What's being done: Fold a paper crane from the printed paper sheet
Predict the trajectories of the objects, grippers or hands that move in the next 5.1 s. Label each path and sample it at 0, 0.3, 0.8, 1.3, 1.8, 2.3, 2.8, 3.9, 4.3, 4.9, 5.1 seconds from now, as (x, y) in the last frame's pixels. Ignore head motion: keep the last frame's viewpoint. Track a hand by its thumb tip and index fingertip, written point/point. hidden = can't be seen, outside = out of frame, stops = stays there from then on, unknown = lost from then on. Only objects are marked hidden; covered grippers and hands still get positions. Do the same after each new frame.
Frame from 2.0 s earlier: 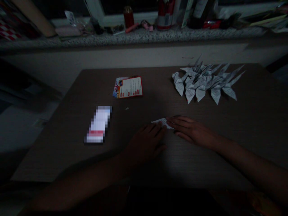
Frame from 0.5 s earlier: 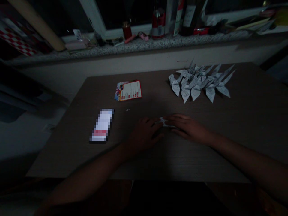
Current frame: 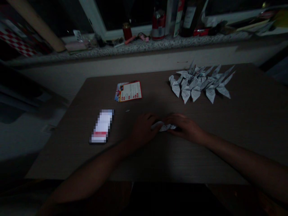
printed paper crane: (164, 127) (165, 123) (164, 119) (165, 132) (169, 135) (172, 133) stops
left hand: (162, 124)/(160, 121) (161, 123)/(160, 122) (160, 122)/(157, 122) (157, 119)/(158, 118) (160, 120)/(159, 118) (162, 121)/(161, 119) (161, 121)/(159, 120) (159, 124)/(160, 123) (161, 122)/(161, 121) (163, 123)/(160, 121) (164, 123)/(161, 121)
right hand: (168, 130)/(163, 125) (170, 128)/(165, 119) (165, 120)/(167, 121) (162, 127)/(162, 128) (161, 128)/(161, 129) (164, 125)/(161, 125) (162, 125)/(159, 124) (162, 124)/(161, 124) (163, 121)/(162, 120) stops

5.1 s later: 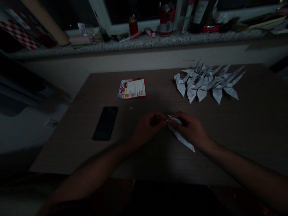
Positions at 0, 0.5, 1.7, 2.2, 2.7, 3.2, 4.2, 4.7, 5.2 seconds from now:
printed paper crane: (178, 132) (178, 132) (179, 133) (180, 130) (177, 130) (173, 128) (172, 120) (169, 120) (167, 120)
left hand: (169, 123)/(166, 120) (168, 123)/(166, 124) (136, 122)/(131, 117) (171, 121)/(169, 122) (167, 117)/(165, 119) (165, 118)/(164, 118) (161, 116)/(166, 114) (164, 118)/(161, 119) (162, 118)/(161, 118)
right hand: (167, 122)/(167, 121) (167, 121)/(167, 122) (168, 119)/(169, 121) (171, 115)/(171, 117) (169, 119)/(169, 119) (169, 118)/(169, 117) (173, 117)/(172, 120) (173, 118)/(172, 119) (173, 118)/(175, 121)

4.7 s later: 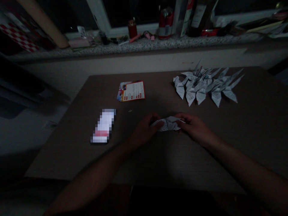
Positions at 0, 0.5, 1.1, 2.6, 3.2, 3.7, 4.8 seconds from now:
printed paper crane: (168, 124) (166, 124) (167, 122) (169, 122) (169, 122) (169, 122) (173, 117)
left hand: (163, 122)/(160, 122) (161, 121)/(160, 121) (158, 119)/(157, 119) (161, 119)/(159, 120) (160, 119)/(159, 119) (159, 119)/(159, 119) (153, 116)/(152, 109)
right hand: (172, 122)/(171, 123) (172, 121)/(174, 124) (175, 119)/(177, 123) (177, 121)/(173, 121) (178, 121)/(174, 122) (177, 121)/(174, 122) (181, 113)/(181, 113)

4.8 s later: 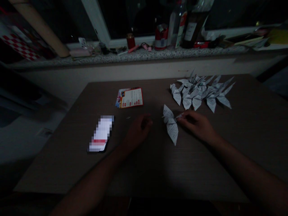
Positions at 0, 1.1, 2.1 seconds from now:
printed paper crane: (171, 122) (177, 114) (179, 107)
left hand: (152, 123)/(151, 116) (155, 127)/(156, 126) (155, 127)/(156, 127)
right hand: (178, 119)/(179, 119) (182, 125)/(181, 124) (167, 143)/(158, 131)

